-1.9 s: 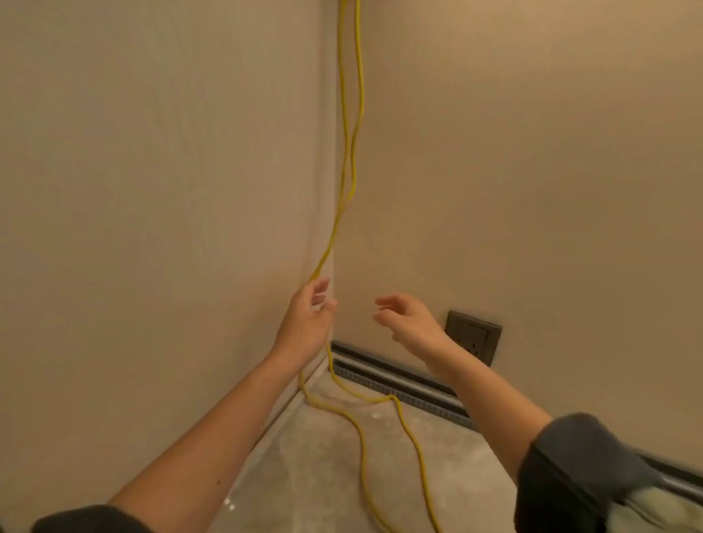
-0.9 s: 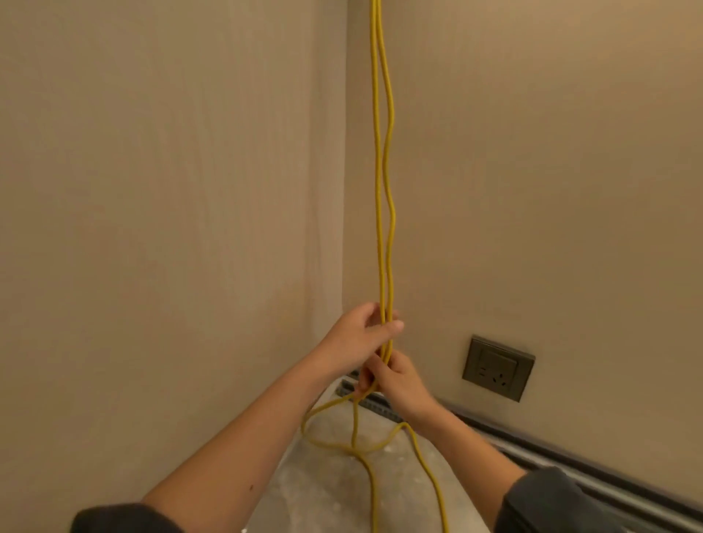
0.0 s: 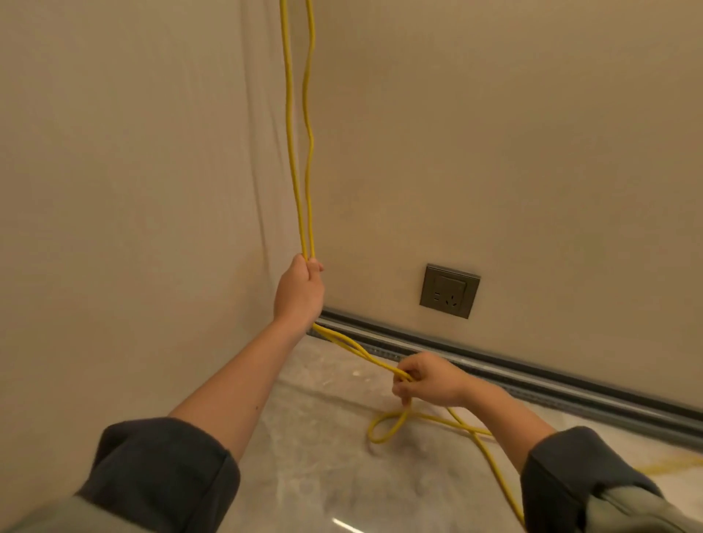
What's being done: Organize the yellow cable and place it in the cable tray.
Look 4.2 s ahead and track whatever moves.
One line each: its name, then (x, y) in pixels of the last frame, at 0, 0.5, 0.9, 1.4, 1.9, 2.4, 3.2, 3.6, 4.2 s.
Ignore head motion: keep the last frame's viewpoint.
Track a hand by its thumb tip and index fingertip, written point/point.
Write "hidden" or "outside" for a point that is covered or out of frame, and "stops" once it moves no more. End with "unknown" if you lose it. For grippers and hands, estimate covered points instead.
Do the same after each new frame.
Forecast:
yellow cable: (357, 349) (390, 347) (394, 358) (407, 349) (406, 342) (387, 344) (374, 355) (386, 360) (381, 362)
gray slotted cable tray: (527, 393) (527, 393) (527, 393) (527, 393) (527, 393) (527, 393) (491, 387) (497, 397) (515, 412)
left hand: (309, 257)/(317, 267) (381, 317)/(396, 278) (377, 353)/(380, 354) (355, 329)/(360, 334) (346, 326)/(358, 318) (328, 333)/(341, 325) (323, 352)/(329, 347) (305, 372)/(312, 347) (355, 362)/(353, 329)
right hand: (394, 388)/(396, 394) (390, 353)/(382, 363) (393, 369)/(395, 380) (437, 369)/(428, 366) (427, 344)/(416, 337) (407, 343)/(393, 339) (411, 387)/(403, 372) (421, 389)/(414, 375) (399, 382)/(395, 378)

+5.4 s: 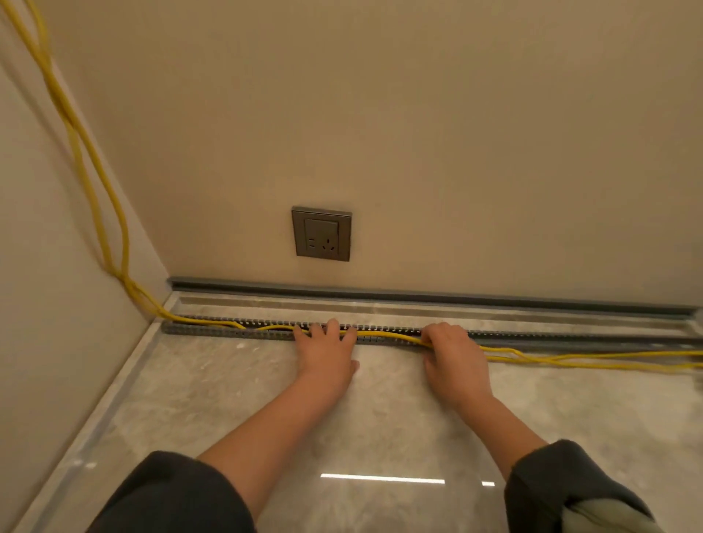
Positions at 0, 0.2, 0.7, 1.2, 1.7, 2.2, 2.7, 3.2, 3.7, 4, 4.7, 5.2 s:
yellow cable: (387, 334) (405, 335) (413, 330) (458, 338) (443, 335) (470, 337) (473, 335) (468, 330) (477, 332) (485, 330) (558, 344) (629, 344)
left hand: (355, 355)/(348, 322) (362, 354)/(347, 325) (377, 349)/(348, 329) (423, 349)/(415, 327) (483, 362)/(478, 326) (518, 363)/(494, 324) (521, 360)/(501, 339) (522, 358)/(501, 338) (551, 367)/(541, 344) (563, 362)/(556, 334) (630, 363)/(618, 347) (637, 346)/(629, 348)
right hand: (434, 358)/(427, 345) (453, 364)/(444, 346) (451, 341)/(437, 335) (473, 346)/(456, 339) (512, 340)/(501, 336) (550, 361)/(551, 354) (557, 364)/(554, 359) (556, 341)/(556, 344) (568, 355)/(542, 339) (602, 363)/(577, 341) (657, 376)/(634, 358) outside

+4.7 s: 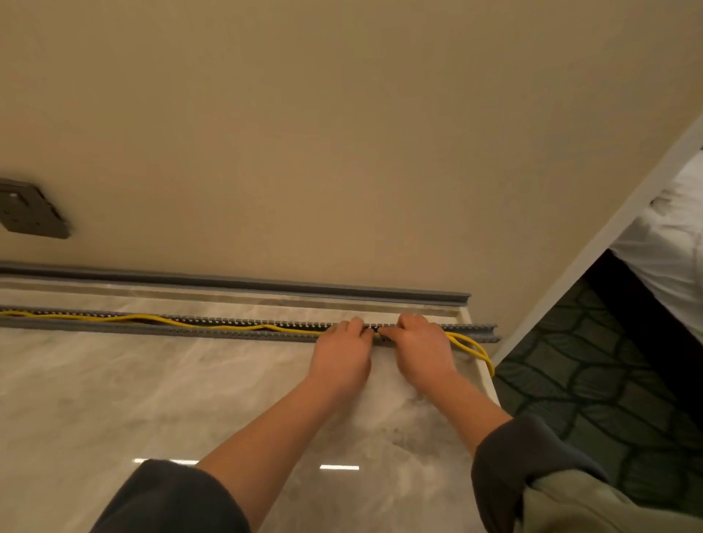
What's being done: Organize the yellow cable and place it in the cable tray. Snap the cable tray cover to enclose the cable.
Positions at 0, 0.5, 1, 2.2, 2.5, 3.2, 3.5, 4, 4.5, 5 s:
yellow cable: (203, 327) (257, 328) (270, 327) (262, 328) (251, 329) (214, 333) (235, 336) stops
gray cable tray cover: (192, 280) (192, 280) (192, 280) (192, 280) (192, 280) (189, 281) (193, 293) (212, 320) (221, 321) (227, 321)
left hand: (363, 348)/(366, 332) (383, 331)/(382, 333) (385, 340)/(387, 339) (374, 343)/(384, 347) (363, 332)/(371, 331) (389, 327)/(378, 311) (387, 330)/(376, 311) (396, 326)/(395, 312) (368, 328)/(374, 320) (409, 348)/(393, 329)
right hand: (402, 361)/(385, 342) (454, 343)/(455, 333) (475, 348)/(478, 342) (470, 344)/(478, 340) (455, 336)/(447, 328) (424, 301)/(412, 289) (417, 302)/(416, 302) (451, 330)/(437, 316) (441, 348)/(444, 322) (448, 353)/(455, 337)

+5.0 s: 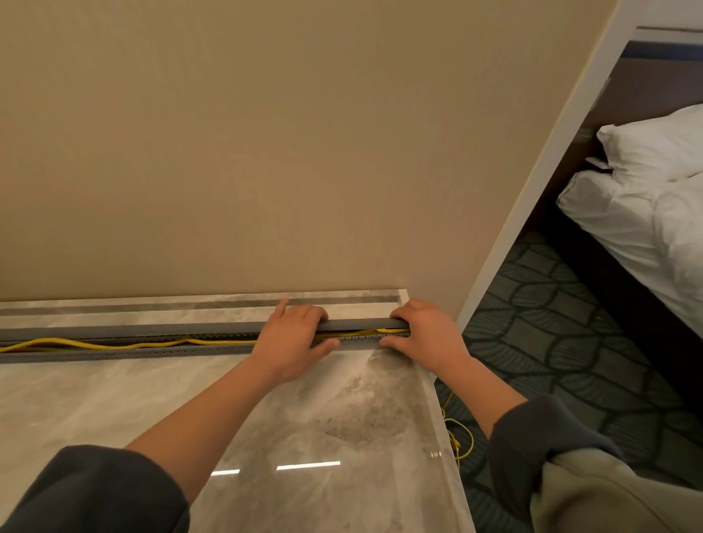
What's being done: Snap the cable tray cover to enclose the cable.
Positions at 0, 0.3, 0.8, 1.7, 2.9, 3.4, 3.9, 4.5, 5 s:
gray cable tray cover: (176, 330) (185, 329) (210, 329) (217, 331) (217, 328) (227, 325) (217, 332) (229, 327) (241, 324)
gray slotted cable tray: (176, 351) (176, 351) (204, 348) (210, 349) (208, 349) (214, 348) (209, 350) (217, 349) (223, 348)
left hand: (340, 338)/(327, 320) (380, 334)/(375, 318) (379, 325)/(372, 317) (380, 326)/(370, 316) (389, 330)/(382, 321) (387, 333)/(383, 316) (388, 330)/(385, 314) (388, 346)/(398, 318) (387, 349)/(400, 318)
right hand: (380, 338)/(389, 322) (380, 338)/(393, 323) (401, 337)/(409, 297) (416, 331)/(410, 327) (404, 328)/(401, 319) (413, 342)/(401, 319) (423, 329)/(413, 318) (424, 339)/(419, 326) (421, 337)/(418, 326)

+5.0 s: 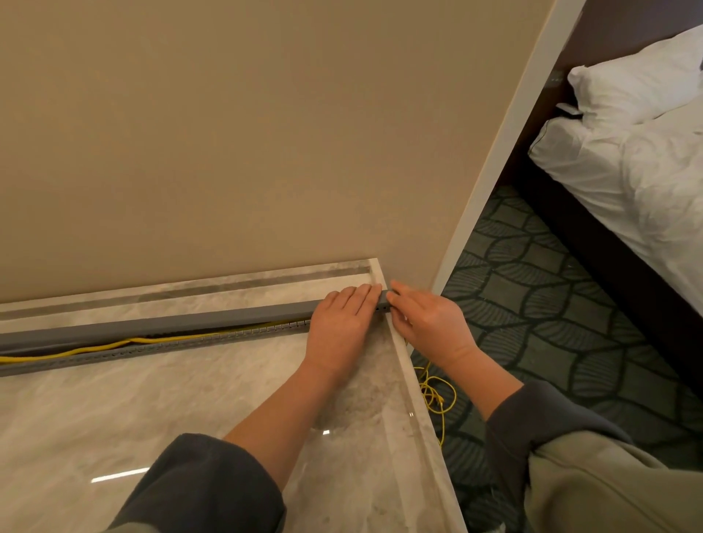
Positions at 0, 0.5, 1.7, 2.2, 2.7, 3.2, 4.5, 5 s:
gray cable tray cover: (170, 324) (134, 330) (132, 330) (113, 334) (143, 330) (122, 332) (51, 343) outside
gray slotted cable tray: (170, 346) (142, 349) (141, 349) (126, 351) (149, 348) (133, 350) (60, 359) (60, 359)
left hand: (361, 324)/(372, 290) (337, 322)/(353, 293) (321, 325)/(344, 295) (327, 313)/(333, 296) (328, 310)/(328, 299) (336, 305)/(333, 300) (289, 325)/(280, 285) (135, 361)/(145, 315)
right hand: (396, 308)/(392, 297) (397, 319)/(390, 306) (357, 310)/(352, 310) (348, 313)/(357, 311) (357, 315)/(355, 311) (353, 298)/(343, 288) (318, 322)/(307, 290) (195, 350)/(188, 312)

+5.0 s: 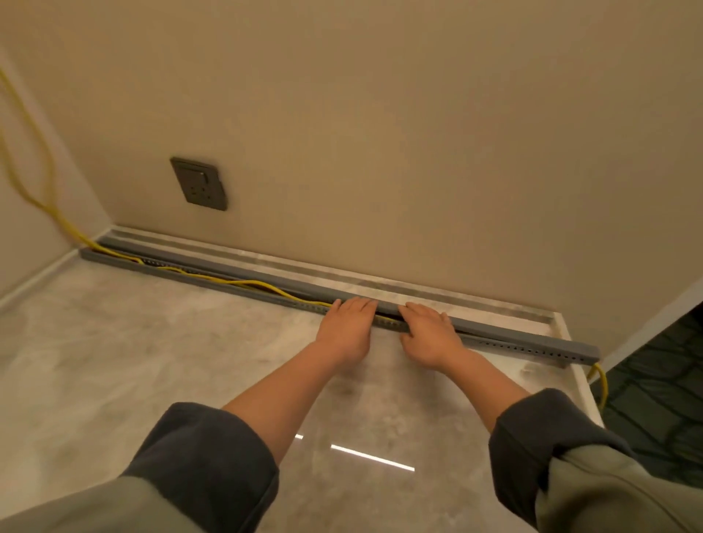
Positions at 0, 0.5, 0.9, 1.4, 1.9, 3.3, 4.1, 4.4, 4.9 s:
gray cable tray cover: (291, 287) (300, 285) (304, 288) (261, 276) (218, 265) (204, 273) (211, 279) (214, 279) (219, 281)
gray slotted cable tray: (286, 302) (286, 302) (286, 302) (286, 302) (286, 302) (243, 299) (247, 301) (251, 302) (257, 306)
left hand: (365, 323)/(375, 294) (274, 299)/(292, 274) (226, 291)/(236, 260) (157, 273)/(170, 244) (109, 263)/(116, 247) (60, 261)/(72, 241) (75, 256)/(95, 238) (75, 251)/(91, 252) (85, 255)/(106, 248)
right hand: (404, 332)/(399, 302) (313, 304)/(319, 284) (254, 291)/(256, 284) (190, 267)/(195, 255) (127, 240)/(133, 233) (118, 254)/(115, 248) (101, 262)/(117, 259) (106, 259)/(121, 259) (105, 261)/(114, 267)

